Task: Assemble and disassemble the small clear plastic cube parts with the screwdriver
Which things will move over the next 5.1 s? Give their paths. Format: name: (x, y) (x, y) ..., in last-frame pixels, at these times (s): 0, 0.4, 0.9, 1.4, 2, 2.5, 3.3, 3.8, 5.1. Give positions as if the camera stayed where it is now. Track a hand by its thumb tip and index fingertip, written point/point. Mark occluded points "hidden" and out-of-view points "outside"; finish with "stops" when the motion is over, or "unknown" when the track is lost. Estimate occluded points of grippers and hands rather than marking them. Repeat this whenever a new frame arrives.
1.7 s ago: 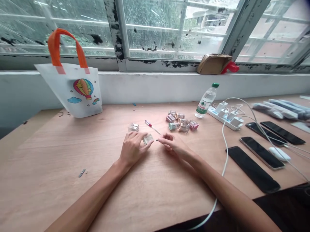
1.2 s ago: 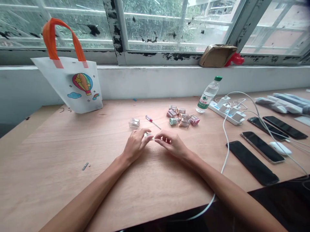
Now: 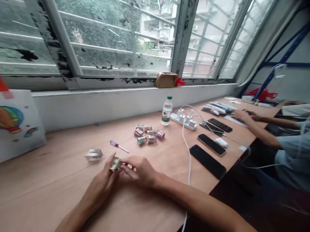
pale yellow plastic sharpener base: (115, 164) (116, 166) (115, 168) (116, 168) (114, 171) (115, 168) (111, 168) (115, 171) (119, 169)
left hand: (117, 168)/(114, 153) (117, 171)/(114, 153) (117, 175)/(119, 157) (118, 175)/(120, 157) (117, 175)/(121, 160) (118, 173)/(121, 158) (115, 172)/(118, 156) (117, 176)/(122, 160) (121, 174)/(124, 156)
right hand: (120, 170)/(116, 166) (120, 170)/(118, 172) (118, 172)/(118, 176) (118, 172)/(119, 172) (119, 175)/(117, 175) (120, 171)/(117, 172) (119, 177)/(111, 167) (119, 180)/(111, 176) (120, 173)/(123, 176)

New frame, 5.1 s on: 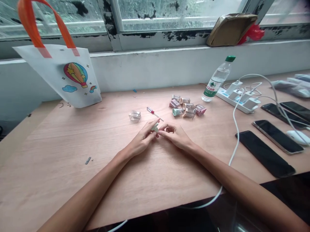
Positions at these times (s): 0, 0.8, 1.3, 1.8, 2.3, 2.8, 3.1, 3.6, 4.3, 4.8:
pale yellow plastic sharpener base: (155, 128) (155, 130) (155, 132) (151, 127) (135, 131) (119, 134) stops
small clear plastic blade holder: hidden (157, 134) (157, 135) (154, 131) (149, 128) (145, 140) (147, 140) hidden hidden hidden
left hand: (158, 133)/(161, 119) (159, 132)/(165, 126) (157, 131)/(163, 127) (154, 127)/(156, 121) (148, 126)/(149, 117) (122, 135)/(122, 130) (143, 143)/(145, 135) (160, 133)/(161, 126) (154, 126)/(153, 128) (153, 124)/(156, 124)
right hand: (158, 131)/(159, 134) (158, 135)/(159, 140) (165, 132)/(167, 135) (154, 134)/(153, 131) (159, 129)/(156, 132) (173, 143)/(170, 144) (250, 187)/(239, 181) (211, 147)/(207, 145) (167, 128)/(167, 127) (163, 138)/(168, 132)

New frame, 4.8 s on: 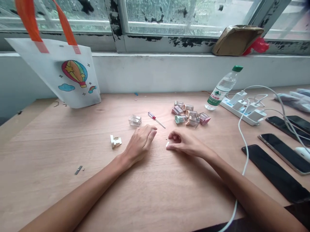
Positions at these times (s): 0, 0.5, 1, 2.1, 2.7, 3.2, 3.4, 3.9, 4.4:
small metal blade: (168, 144) (170, 139) (173, 140) (160, 139) (161, 138) (160, 138) (157, 134) (159, 137) (160, 140)
left hand: (155, 132)/(158, 132) (161, 141)/(161, 133) (162, 142)/(160, 135) (169, 144)/(165, 136) (169, 146)/(169, 132) (166, 142)/(166, 127) (162, 138)/(160, 124) (164, 142)/(161, 125) (165, 145)/(164, 128)
right hand: (165, 148)/(170, 141) (168, 143)/(171, 141) (172, 140)/(176, 139) (164, 139)/(165, 141) (164, 140)/(166, 137) (171, 129)/(165, 129) (168, 139)/(165, 135) (167, 138)/(166, 140) (164, 140)/(162, 143)

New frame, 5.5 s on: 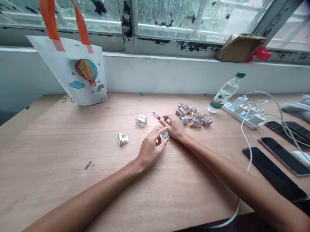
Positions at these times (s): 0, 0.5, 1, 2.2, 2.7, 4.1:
small red-handled screwdriver: (159, 118) (176, 126) (191, 129) (181, 133) (184, 132) (178, 128)
small clear plastic blade holder: (165, 135) (162, 135) (165, 137) (167, 142) (168, 141) (168, 136)
left hand: (168, 140)/(171, 129) (166, 139)/(167, 129) (169, 141)/(168, 134) (171, 145)/(172, 140) (171, 143)/(171, 137) (173, 137)/(174, 139)
right hand: (161, 121)/(162, 119) (174, 127)/(174, 123) (190, 130)/(193, 126) (189, 132)/(184, 121) (187, 131)/(182, 122) (266, 169)/(276, 159)

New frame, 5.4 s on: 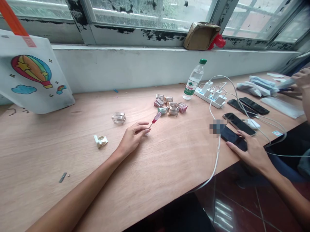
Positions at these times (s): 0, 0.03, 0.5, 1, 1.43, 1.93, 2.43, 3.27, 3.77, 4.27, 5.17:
small red-handled screwdriver: (155, 121) (154, 120) (154, 122) (146, 122) (148, 122) (150, 125) (148, 125) (157, 126) (153, 124) (161, 115) (146, 124)
small clear plastic blade holder: (147, 130) (147, 130) (146, 132) (141, 132) stops
small metal blade: (62, 177) (62, 177) (62, 177) (62, 177) (62, 177) (62, 177) (62, 177) hidden hidden hidden (139, 126)
left hand: (151, 129)/(153, 132) (151, 129)/(153, 132) (149, 131)/(152, 133) (146, 136)/(146, 124) (147, 135)/(146, 131) (149, 137)/(147, 134) (148, 136)/(146, 132) (82, 182)/(81, 173) unknown
right hand: (228, 142)/(235, 131) (228, 142)/(236, 130) (177, 123)/(174, 109) (150, 120)/(145, 112) (153, 119)/(146, 112) (150, 124)/(151, 112) (154, 123)/(148, 113) (159, 115)/(156, 108) (157, 113)/(154, 107) (159, 112)/(155, 105) (141, 125)/(140, 124)

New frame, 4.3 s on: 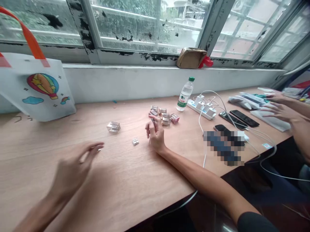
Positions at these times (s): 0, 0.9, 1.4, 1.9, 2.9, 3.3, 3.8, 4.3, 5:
small red-handled screwdriver: (152, 126) (138, 134) (139, 136) (139, 135) (151, 132) (147, 133) (145, 138) (148, 133) (145, 133)
small metal blade: hidden (133, 135) (132, 136) (132, 135) (141, 135) (137, 135) (135, 141) (133, 142) (132, 142)
right hand: (150, 124)/(147, 117) (133, 135)/(133, 134) (133, 137)/(133, 137) (132, 136)/(132, 136) (142, 134)/(148, 140) (138, 134)/(141, 139) (137, 142)/(140, 144) (141, 135)/(138, 130) (136, 135)/(137, 136)

